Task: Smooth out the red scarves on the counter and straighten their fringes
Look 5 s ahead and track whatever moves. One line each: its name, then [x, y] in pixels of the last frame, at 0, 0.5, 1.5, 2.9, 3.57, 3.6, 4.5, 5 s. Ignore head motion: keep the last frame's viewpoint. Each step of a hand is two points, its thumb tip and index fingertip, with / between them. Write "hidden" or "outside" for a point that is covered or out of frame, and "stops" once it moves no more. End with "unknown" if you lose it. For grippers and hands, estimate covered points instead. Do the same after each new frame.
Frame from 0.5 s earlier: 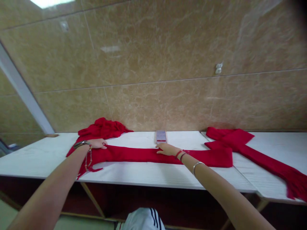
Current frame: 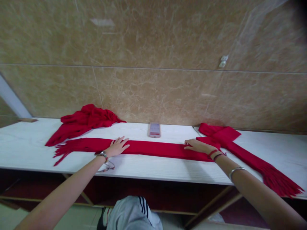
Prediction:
red fringed scarf: [146, 148] [141, 148] [141, 146] [137, 145] [133, 146] [131, 146] [125, 147] [127, 148]
left hand: [126, 144]/[127, 138] [107, 143]/[110, 138] [134, 145]/[136, 139] [162, 152]/[163, 145] [152, 153]/[154, 146] [147, 152]/[150, 145] [83, 155]/[86, 148] [71, 156]/[73, 149]
right hand: [184, 148]/[185, 148] [187, 147]/[189, 147] [193, 140]/[194, 141] [176, 149]/[173, 142] [170, 152]/[165, 146] [166, 153]/[161, 147] [132, 155]/[127, 151] [103, 156]/[102, 149]

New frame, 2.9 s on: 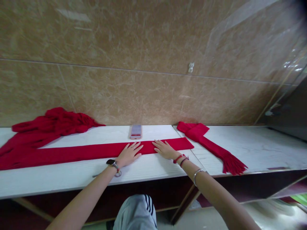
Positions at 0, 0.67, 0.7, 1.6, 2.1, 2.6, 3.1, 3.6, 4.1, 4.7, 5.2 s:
red fringed scarf: [115, 150] [110, 152] [108, 152] [103, 154] [105, 155] [110, 154] [116, 153] [118, 153] [111, 155] stops
left hand: [142, 154]/[144, 146] [131, 156]/[134, 149] [127, 156]/[129, 148] [45, 170]/[51, 161] [26, 175]/[31, 165] [46, 167]/[54, 158] [73, 160]/[79, 151] [52, 169]/[59, 160] [26, 173]/[35, 170] [25, 171]/[34, 169] [20, 169]/[30, 167]
right hand: [156, 149]/[153, 142] [150, 153]/[145, 147] [146, 154]/[141, 148] [109, 161]/[104, 157] [74, 167]/[73, 160] [90, 168]/[87, 160] [87, 168]/[84, 160] [93, 163]/[92, 158] [75, 166]/[73, 167] [74, 164]/[75, 167] [73, 167]/[75, 169]

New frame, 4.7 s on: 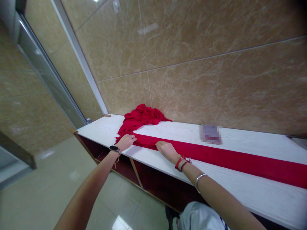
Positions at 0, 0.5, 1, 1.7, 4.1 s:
left hand: [133, 141]/[136, 141] [132, 139]/[134, 139] [130, 141]/[132, 141] [130, 139]/[133, 139] [162, 142]/[166, 138]
right hand: [158, 147]/[157, 148] [158, 149]/[158, 150] [158, 151]/[157, 151] [158, 150]/[157, 151] outside/[302, 172]

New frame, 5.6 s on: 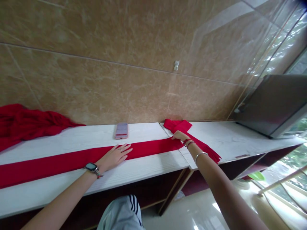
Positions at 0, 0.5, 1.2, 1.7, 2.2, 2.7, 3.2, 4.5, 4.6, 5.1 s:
red fringed scarf: [96, 157] [100, 154] [91, 154] [91, 152] [97, 149] [107, 146] stops
left hand: [127, 158]/[133, 151] [139, 150]/[143, 145] [116, 154]/[120, 147] [113, 155]/[118, 148] [130, 142]/[132, 141] [146, 138]/[146, 137] [142, 140]/[143, 139] [142, 138]/[141, 135] [143, 140]/[141, 135] [143, 141]/[143, 135]
right hand: [169, 134]/[170, 133] [177, 120]/[178, 121] [138, 148]/[136, 145] [148, 138]/[148, 138] [147, 134]/[148, 136] [149, 133]/[149, 133] [149, 130]/[148, 129] [151, 134]/[150, 134] [153, 134]/[151, 132] [151, 132]/[151, 127]

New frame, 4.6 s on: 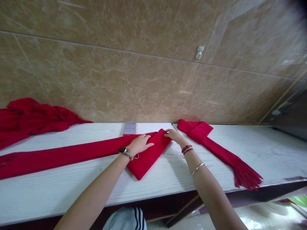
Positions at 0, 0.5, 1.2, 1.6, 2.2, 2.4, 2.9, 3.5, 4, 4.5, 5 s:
red fringed scarf: [113, 146] [113, 147] [106, 149] [107, 149] [101, 151] [103, 149] [111, 147] [108, 148] [109, 147] [114, 146] [110, 147]
left hand: [153, 144]/[151, 137] [152, 144]/[153, 137] [145, 148]/[147, 141] [151, 152]/[151, 142] [141, 163]/[145, 152] [147, 152]/[149, 143] [155, 137]/[154, 132] [138, 150]/[140, 136] [142, 161]/[144, 154] [134, 163]/[139, 160] [142, 167]/[145, 157]
right hand: [165, 135]/[163, 134] [163, 133]/[163, 127] [156, 140]/[153, 135] [158, 140]/[152, 137] [160, 133]/[158, 127] [160, 136]/[161, 131] [158, 138]/[156, 133] [163, 138]/[161, 129] [154, 145]/[148, 143] [155, 151]/[148, 150] [153, 156]/[145, 150]

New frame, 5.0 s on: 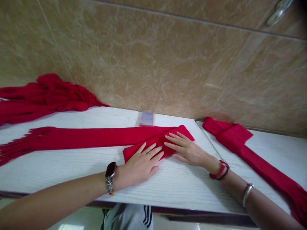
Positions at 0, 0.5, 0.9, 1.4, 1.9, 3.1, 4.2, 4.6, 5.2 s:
red fringed scarf: [126, 136] [124, 137] [123, 137] [120, 139] [131, 140] [140, 142] [147, 157] [149, 156] [151, 157]
left hand: [160, 167]/[164, 155] [160, 160]/[166, 154] [159, 172]/[165, 157] [96, 137]/[99, 128] [72, 141]/[77, 131] [94, 128]/[96, 124] [136, 148]/[146, 141] [142, 144]/[151, 143] [146, 144]/[152, 139]
right hand: [173, 156]/[164, 147] [173, 148]/[166, 137] [172, 151]/[164, 140] [173, 151]/[165, 142] [104, 148]/[102, 136] [121, 126]/[118, 123] [159, 148]/[157, 151] [161, 142]/[159, 143] [161, 137]/[159, 137]

